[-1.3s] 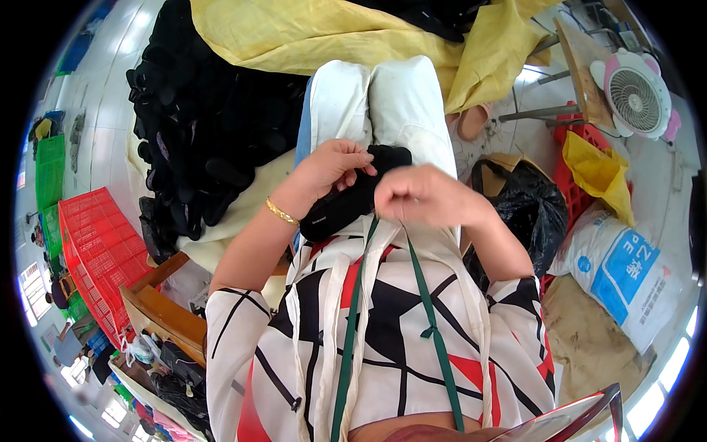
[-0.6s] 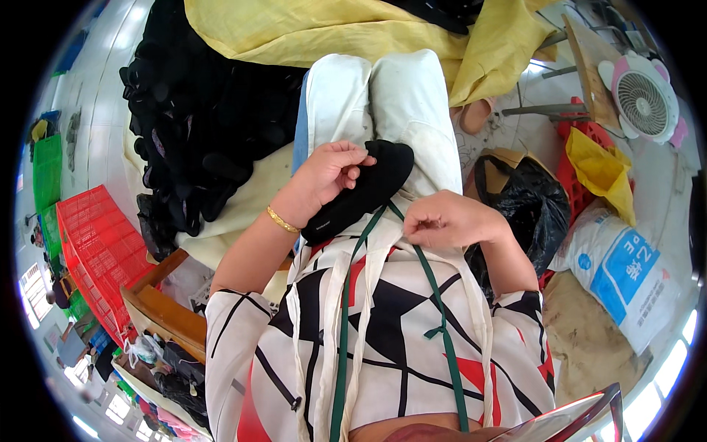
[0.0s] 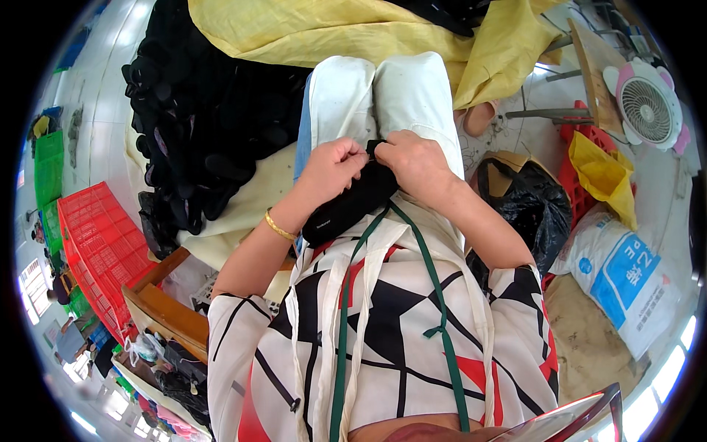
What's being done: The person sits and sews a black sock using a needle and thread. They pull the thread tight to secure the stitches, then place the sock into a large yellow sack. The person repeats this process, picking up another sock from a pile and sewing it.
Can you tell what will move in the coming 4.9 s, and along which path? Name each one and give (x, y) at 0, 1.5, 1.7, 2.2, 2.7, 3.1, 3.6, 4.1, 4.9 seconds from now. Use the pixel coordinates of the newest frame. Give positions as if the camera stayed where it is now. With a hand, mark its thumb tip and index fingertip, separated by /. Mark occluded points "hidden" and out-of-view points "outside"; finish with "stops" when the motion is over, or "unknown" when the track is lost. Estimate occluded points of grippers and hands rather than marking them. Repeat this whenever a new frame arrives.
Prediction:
black cloth shoe: (353, 199) (365, 197) (362, 192) (361, 191) (361, 194) (360, 193) (361, 191) (368, 194) (359, 170)
needle with black thread: hidden (469, 124) (428, 122) (428, 118) (418, 118) (419, 114) (420, 118) (422, 133) hidden
metal thread snips: hidden hidden hidden (422, 191) (401, 159) (395, 160) (408, 161) (414, 191) (414, 191)
left hand: (366, 158)/(364, 163) (382, 158)/(379, 156) (376, 151)/(373, 151) (372, 147)/(373, 150) (371, 149)/(371, 153) (370, 150)/(371, 152) (369, 150)/(370, 153) (378, 180)/(373, 179) (368, 192)/(362, 181)
right hand: (387, 161)/(388, 157) (494, 102)/(489, 96) (416, 186)/(438, 174) (429, 214)/(424, 200) (400, 168)/(403, 160) (392, 166)/(396, 154) (405, 166)/(412, 153) (438, 112)/(437, 116) (402, 136)/(401, 150)

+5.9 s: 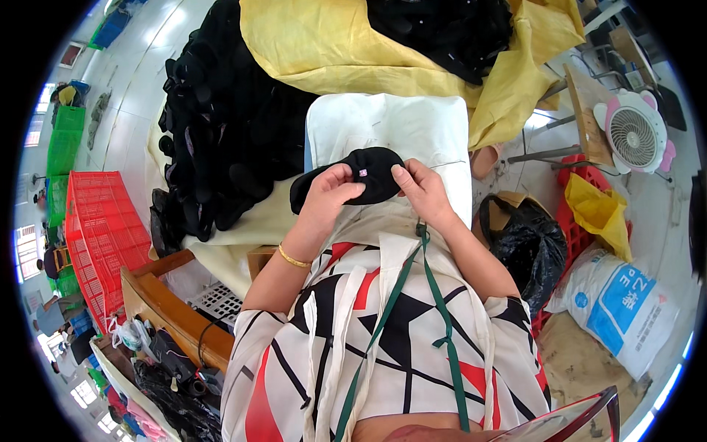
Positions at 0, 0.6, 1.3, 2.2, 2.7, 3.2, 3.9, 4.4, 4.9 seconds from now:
needle with black thread: hidden (438, 167) (395, 108) (427, 112) hidden hidden hidden hidden hidden
large yellow woven sack: (409, 61) (409, 61) (409, 61) (409, 61) (409, 61) (368, 17) (414, 6) (426, 25) (439, 34)
left hand: (363, 185)/(356, 183) (366, 180)/(354, 188) (314, 180)/(315, 178) (300, 185)/(302, 186) (213, 34)/(199, 37) (262, 42)/(261, 47) outside outside outside
right hand: (395, 169)/(397, 180) (383, 175)/(382, 181) (413, 99)/(409, 101) (445, 108)/(441, 108) (445, 113)/(443, 112) (366, 65)/(372, 47) outside/(389, 1) (406, 14)/(412, 11) (430, 26)/(427, 29)

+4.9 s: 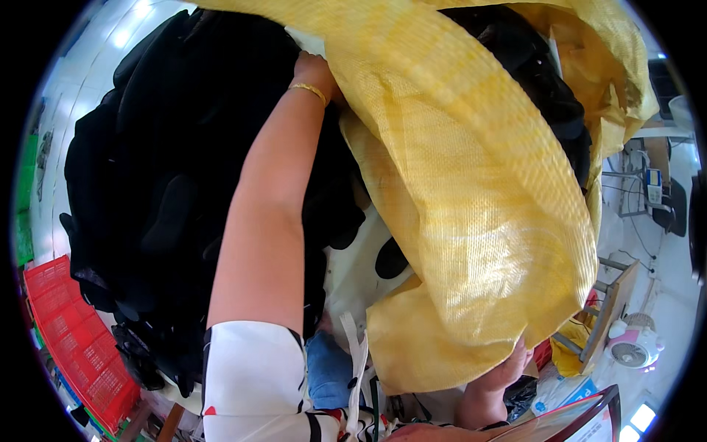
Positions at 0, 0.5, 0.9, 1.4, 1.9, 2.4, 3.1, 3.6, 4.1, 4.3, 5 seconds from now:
large yellow woven sack: (486, 182) (491, 193) (489, 195) (491, 198) (496, 161) (413, 150) (508, 157) (564, 165) (554, 160) (561, 165) (580, 203)
black cloth shoe: hidden hidden hidden hidden hidden hidden hidden hidden (374, 127) (374, 127) (393, 127)
left hand: (346, 64)/(345, 55) (308, 198)/(301, 197) (298, 325)/(290, 323) (329, 114)/(328, 106) (338, 89)/(329, 80) (336, 86)/(326, 80) (366, 132)/(362, 128) (363, 292)/(365, 291) (385, 244)/(384, 241) (396, 166)/(392, 163) (420, 140)/(422, 116)
right hand: (516, 340)/(508, 315) (548, 341)/(547, 305) (547, 347)/(549, 310) (561, 354)/(562, 319) (566, 330)/(565, 308) (557, 316)/(554, 299) (581, 314)/(574, 286) unknown

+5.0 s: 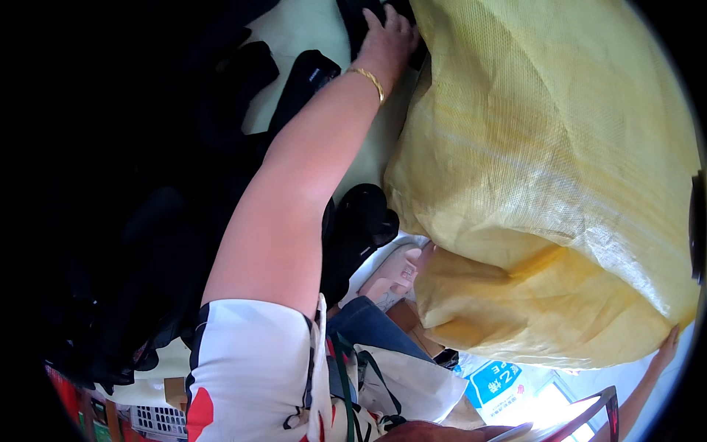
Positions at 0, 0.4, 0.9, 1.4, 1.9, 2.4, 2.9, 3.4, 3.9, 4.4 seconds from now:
large yellow woven sack: (541, 188) (550, 185) (569, 145) (557, 165) (577, 166) (580, 165) (585, 178) (606, 177) (478, 161) (449, 192)
black cloth shoe: (373, 28) (372, 21) (322, 177) hidden hidden hidden hidden hidden hidden hidden
black cloth shoe: (382, 228) (382, 228) (382, 228) (382, 228) (377, 230) (326, 214) hidden hidden hidden hidden
left hand: (401, 58)/(415, 30) (387, 47)/(397, 32) (315, 236)/(327, 207) (213, 410)/(205, 394) (400, 274)/(397, 261) (366, 238)/(365, 232) (428, 183)/(406, 152) (510, 230)/(509, 206) (325, 164)/(327, 158) (321, 264)/(305, 234)
right hand: (678, 326)/(677, 324) (673, 325)/(672, 322) (663, 305)/(660, 306) (658, 302)/(655, 297) unknown

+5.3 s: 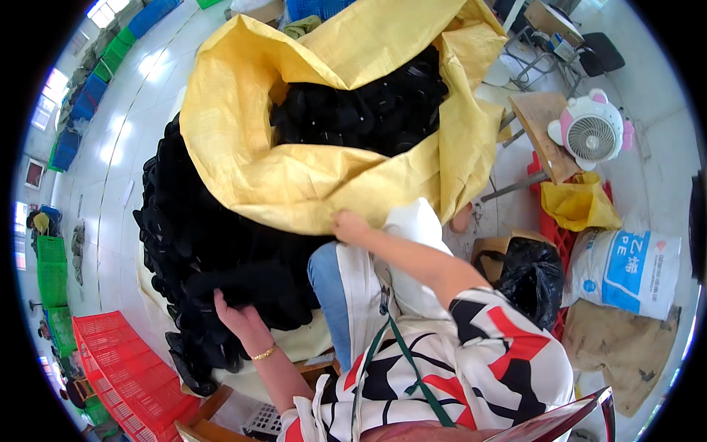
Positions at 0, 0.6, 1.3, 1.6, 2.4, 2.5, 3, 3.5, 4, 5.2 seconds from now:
needle with black thread: hidden (410, 226) hidden hidden (344, 185) (346, 184) (350, 155) (346, 183) (406, 212) (433, 270)
large yellow woven sack: (342, 127) (354, 120) (309, 131) (300, 124) (326, 107) (326, 107) (330, 116) (336, 105) stops
black cloth shoe: (234, 287) (377, 286) (409, 236) (413, 233) hidden hidden hidden hidden (406, 270) (406, 270)
left hand: (220, 286)/(223, 276) (383, 279)/(369, 265) (404, 217)/(397, 218) (405, 219)/(397, 217) (372, 127)/(374, 116) (370, 139)/(376, 131) (298, 19)/(302, 9) (315, 95)/(318, 86) (354, 276)/(353, 274) (320, 266)/(311, 273)
right hand: (331, 224)/(334, 222) (423, 205)/(413, 208) (346, 18)/(346, 20) (294, 0)/(295, 2) (340, 203)/(345, 209) (345, 202)/(350, 208) (343, 166)/(350, 172) (335, 209)/(341, 213) (417, 206)/(416, 176) (435, 278)/(430, 274)

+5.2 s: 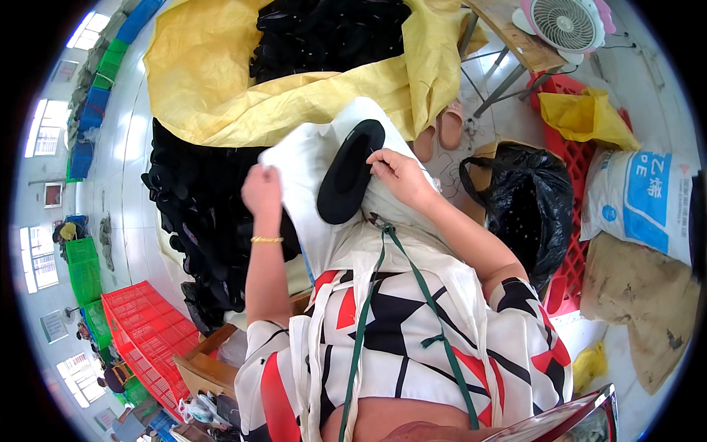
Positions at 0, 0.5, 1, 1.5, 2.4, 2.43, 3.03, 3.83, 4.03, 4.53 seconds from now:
needle with black thread: (373, 157) (414, 168) (409, 177) (385, 187) (388, 176) (387, 176) hidden hidden hidden (327, 172)
black cloth shoe: (350, 171) (350, 171) (350, 171) (350, 171) (350, 171) (350, 171) (335, 156) (314, 187) (324, 181) (308, 171)
bunch of small black fabric ornaments: hidden hidden hidden hidden hidden hidden (521, 203) (340, 219) (346, 216) (348, 208)
left hand: (269, 170)/(264, 179) (331, 185)/(342, 180) (397, 189)/(394, 200) (349, 175)/(351, 186) (355, 171)/(352, 172) (357, 172)/(353, 171) (343, 158)/(333, 162) (277, 173)/(287, 175) (298, 161)/(308, 165) (334, 177)/(331, 177)
right hand: (377, 166)/(372, 162) (354, 184)/(351, 181) (468, 187)/(462, 182) (490, 222)/(501, 205) (530, 236)/(532, 228) (531, 237)/(533, 228) (522, 198)/(514, 180) (365, 220)/(359, 199) (376, 208)/(380, 198) (331, 170)/(330, 167)

